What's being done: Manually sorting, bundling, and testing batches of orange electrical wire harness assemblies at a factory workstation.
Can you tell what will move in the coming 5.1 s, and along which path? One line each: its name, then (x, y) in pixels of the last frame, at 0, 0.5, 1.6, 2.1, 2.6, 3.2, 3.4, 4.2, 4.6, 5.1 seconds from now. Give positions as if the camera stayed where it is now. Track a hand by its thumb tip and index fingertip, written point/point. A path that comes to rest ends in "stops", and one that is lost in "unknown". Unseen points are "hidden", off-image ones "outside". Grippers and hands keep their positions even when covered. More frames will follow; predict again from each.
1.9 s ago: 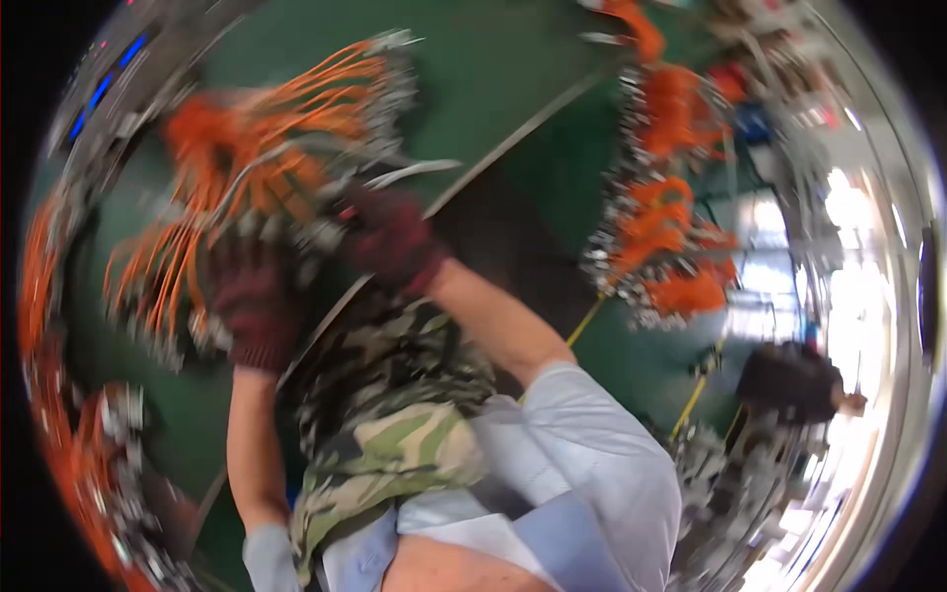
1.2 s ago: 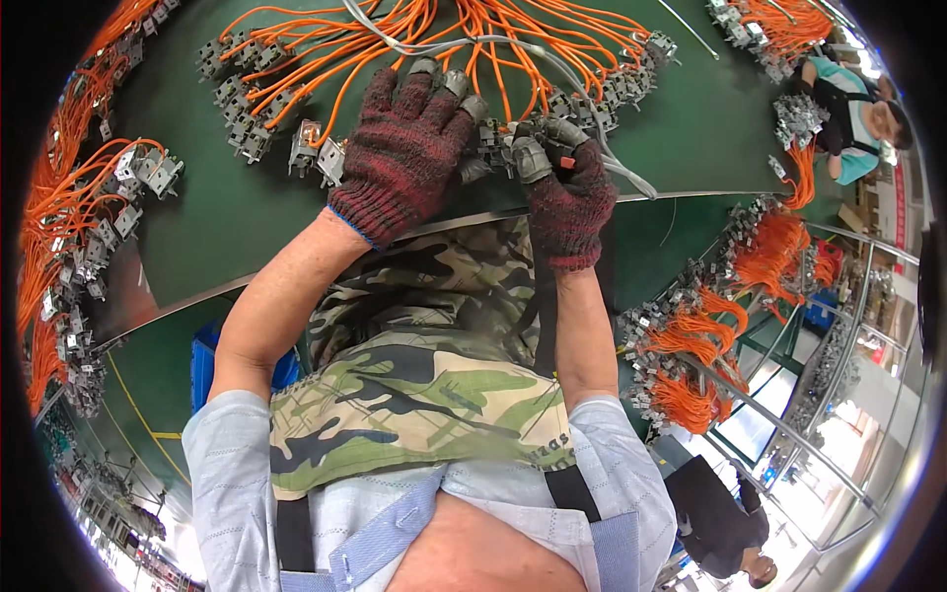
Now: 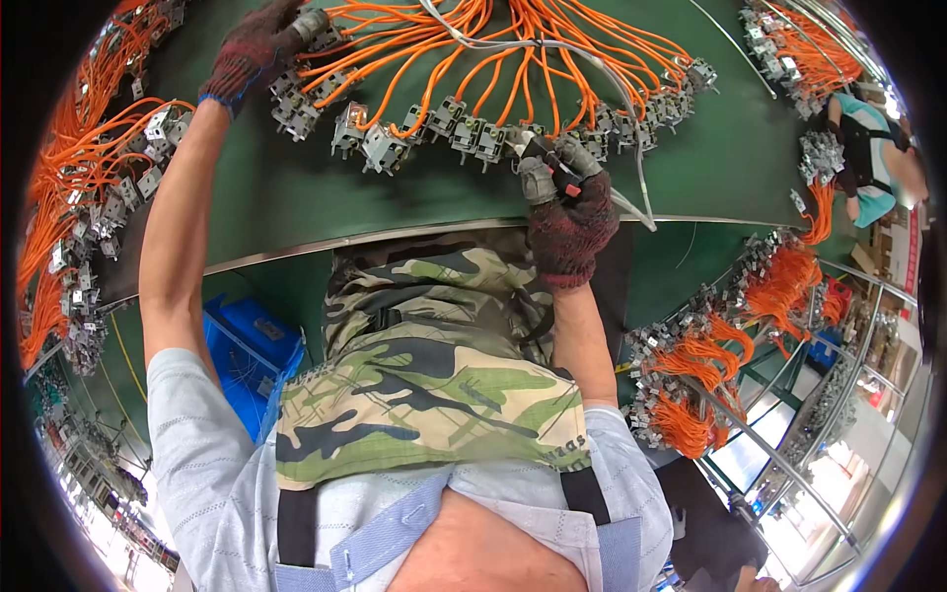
orange wire harness bundle: (488, 37) (531, 67) (556, 71) (556, 71) (556, 71) (556, 71) (556, 71) (556, 71) (533, 85) (581, 98)
test probe with grey cable: (547, 163) (664, 136) (636, 160) (615, 158) (603, 164) (605, 174) (591, 192) (589, 202) (566, 214) (660, 207)
left hand: (318, 18)/outside (403, 116)/(365, 60) (521, 186)/(542, 146) (504, 193)/(534, 144) (490, 190)/(513, 142) (510, 200)/(521, 157) (517, 199)/(531, 149) (433, 138)/(425, 51) (403, 185)/(387, 81) (518, 161)/(491, 110)
right hand: (530, 166)/(559, 147) (647, 125)/(664, 119) (615, 154)/(631, 138) (594, 154)/(614, 139) (586, 167)/(604, 147) (592, 172)/(609, 155) (591, 195)/(606, 174) (586, 211)/(602, 189) (545, 223)/(571, 198) (650, 206)/(663, 194)

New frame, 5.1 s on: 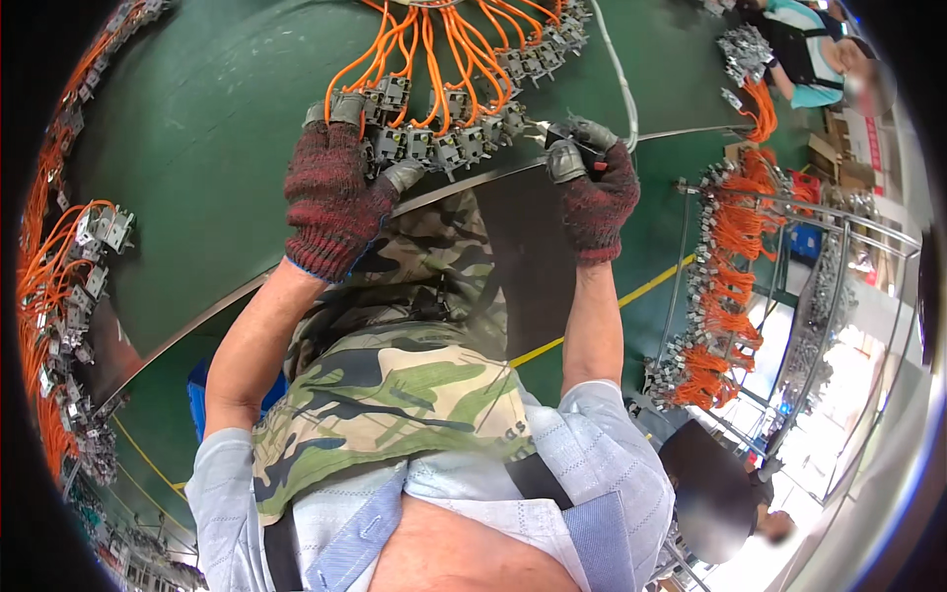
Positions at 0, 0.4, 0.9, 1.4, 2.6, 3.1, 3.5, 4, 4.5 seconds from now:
test probe with grey cable: (570, 142) (543, 152) (539, 158) (525, 147) (521, 152) (535, 151) (527, 148) (509, 151) (510, 142)
left hand: (399, 144)/(356, 104) (407, 162)/(361, 92) (411, 169)/(358, 98) (395, 178)/(368, 137) (402, 159)/(391, 97) (406, 152)/(388, 77) stops
right hand: (558, 144)/(570, 127) (531, 157)/(548, 137) (519, 161)/(540, 146) (521, 171)/(536, 149) (513, 178)/(519, 148) (523, 160)/(539, 136) (523, 158)/(535, 137) (497, 155)/(510, 131) (487, 158)/(494, 132)

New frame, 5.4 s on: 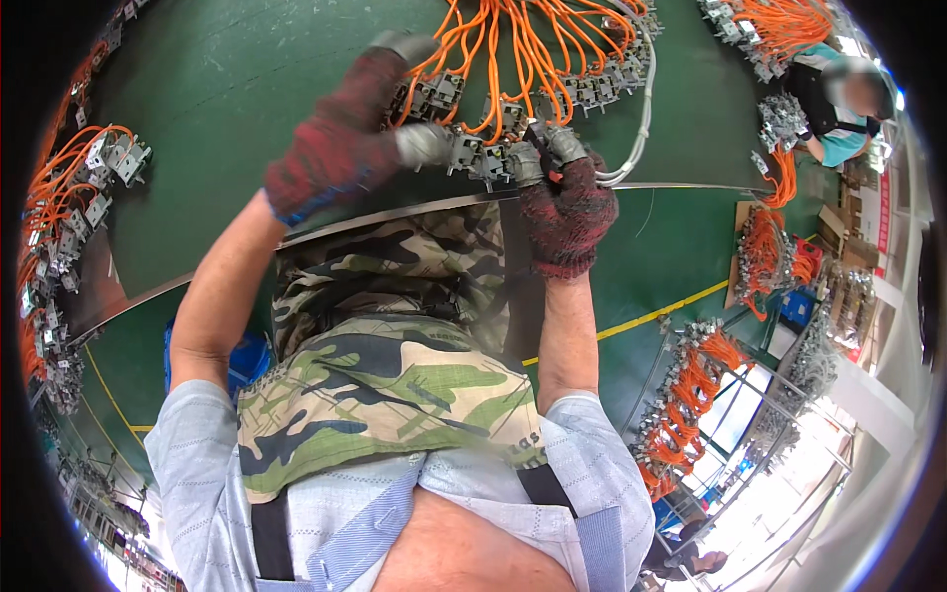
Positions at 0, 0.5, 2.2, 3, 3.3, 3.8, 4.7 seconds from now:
orange wire harness bundle: (525, 52) (517, 66) (566, 64) (558, 54) stops
test probe with grey cable: (543, 151) (528, 178) (556, 197) (568, 140) (565, 137) (564, 141) (533, 158)
left hand: (442, 142)/(431, 49) (400, 186)/(385, 75) (489, 182)/(467, 98) (482, 178)/(470, 102) (479, 184)/(468, 106) (477, 183)/(459, 98) (484, 180)/(460, 93)
right hand: (521, 156)/(546, 132) (516, 183)/(547, 160) (535, 195)/(569, 172) (558, 141)/(579, 126) (552, 137)/(574, 120) (550, 141)/(575, 120) (517, 163)/(547, 133)

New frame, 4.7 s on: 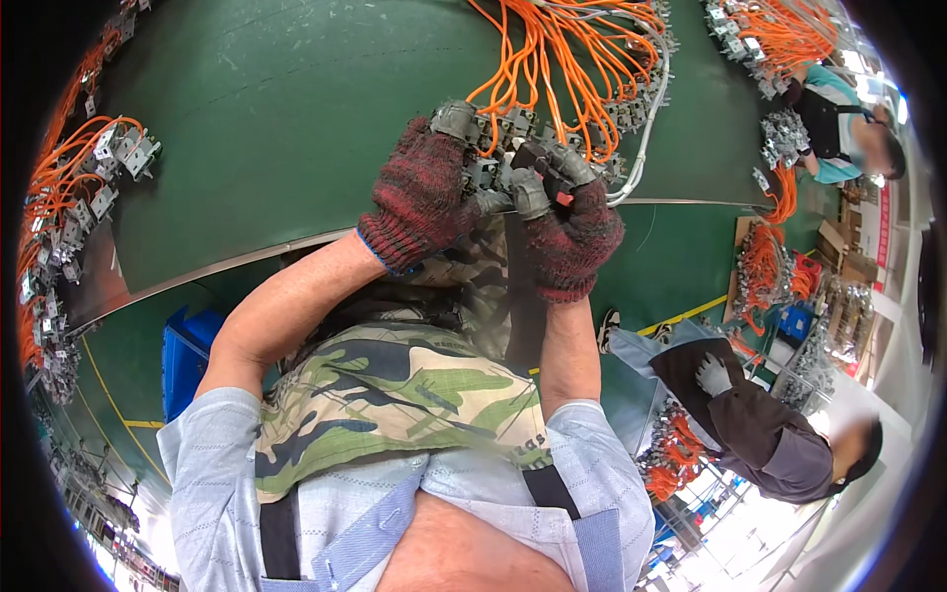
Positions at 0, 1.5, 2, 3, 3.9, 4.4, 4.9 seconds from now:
orange wire harness bundle: (562, 67) (558, 90) (575, 74) (575, 74) (575, 74) (575, 74) (584, 19)
test probe with grey cable: (539, 170) (524, 199) (523, 202) (544, 196) (412, 125) (337, 95) (347, 79)
left hand: (489, 191)/(468, 105) (485, 194)/(469, 105) (461, 192)/(471, 116) (451, 183)/(438, 102) (439, 186)/(444, 138) (463, 192)/(458, 145) (476, 213)/(468, 131)
right hand: (522, 175)/(553, 146) (513, 212)/(533, 185) (514, 213)/(534, 185) (541, 211)/(558, 192) (425, 138)/(400, 103) (349, 69)/(349, 22) outside

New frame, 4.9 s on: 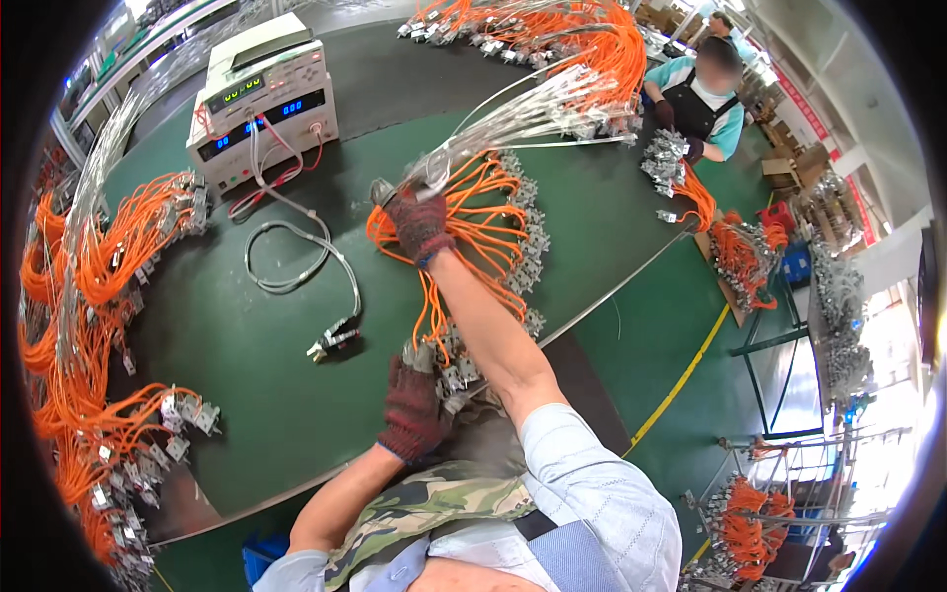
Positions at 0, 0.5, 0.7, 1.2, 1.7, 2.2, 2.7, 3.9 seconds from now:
orange wire harness bundle: (459, 229) (485, 227) (542, 187) (656, 138) (599, 109) (586, 100) (590, 85) (590, 85)
large orange wire harness bundle: (118, 422) (118, 422) (118, 422) (118, 422) (118, 422) (118, 422) (114, 413) (178, 368)
left hand: (461, 399)/(428, 349) (487, 423)/(489, 372) (522, 396)/(528, 361) (520, 308)/(508, 275) (460, 318)/(430, 304) (241, 333)/(192, 332) (92, 393)/(74, 410) (201, 367)/(147, 366)
right hand: (380, 191)/(404, 175) (461, 201)/(474, 187) (543, 152)/(546, 144) (643, 87)/(638, 88) (601, 74)/(596, 66) (570, 58)/(568, 50) (175, 318)/(169, 313) (102, 359)/(100, 353)

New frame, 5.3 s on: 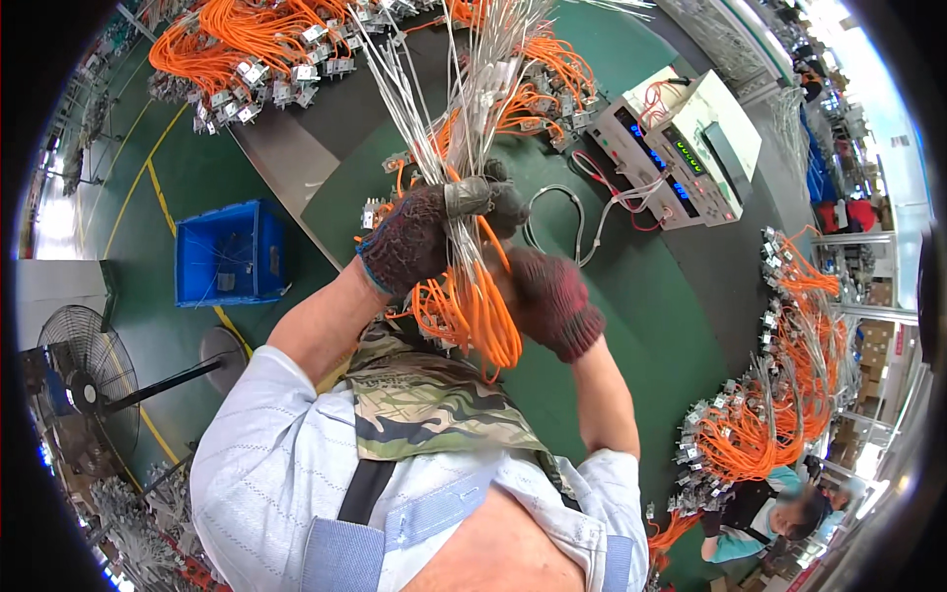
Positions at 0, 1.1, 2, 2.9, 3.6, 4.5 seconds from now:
large orange wire harness bundle: (459, 274) (473, 289) (494, 300) (462, 407) (518, 360) (518, 360)
small orange wire harness bundle: (491, 303) (540, 296) (569, 332) (676, 396) (641, 369) (654, 399)
left hand: (478, 188)/(511, 182) (475, 149)/(537, 161) (523, 227)/(532, 224) (522, 279)/(556, 314) (705, 354)/(697, 346) (703, 398)/(687, 393)
right hand: (509, 286)/(500, 264) (517, 312)/(538, 269) (552, 355)/(559, 300) (749, 391)/(750, 368) (648, 355)/(664, 339) (747, 353)/(746, 342)

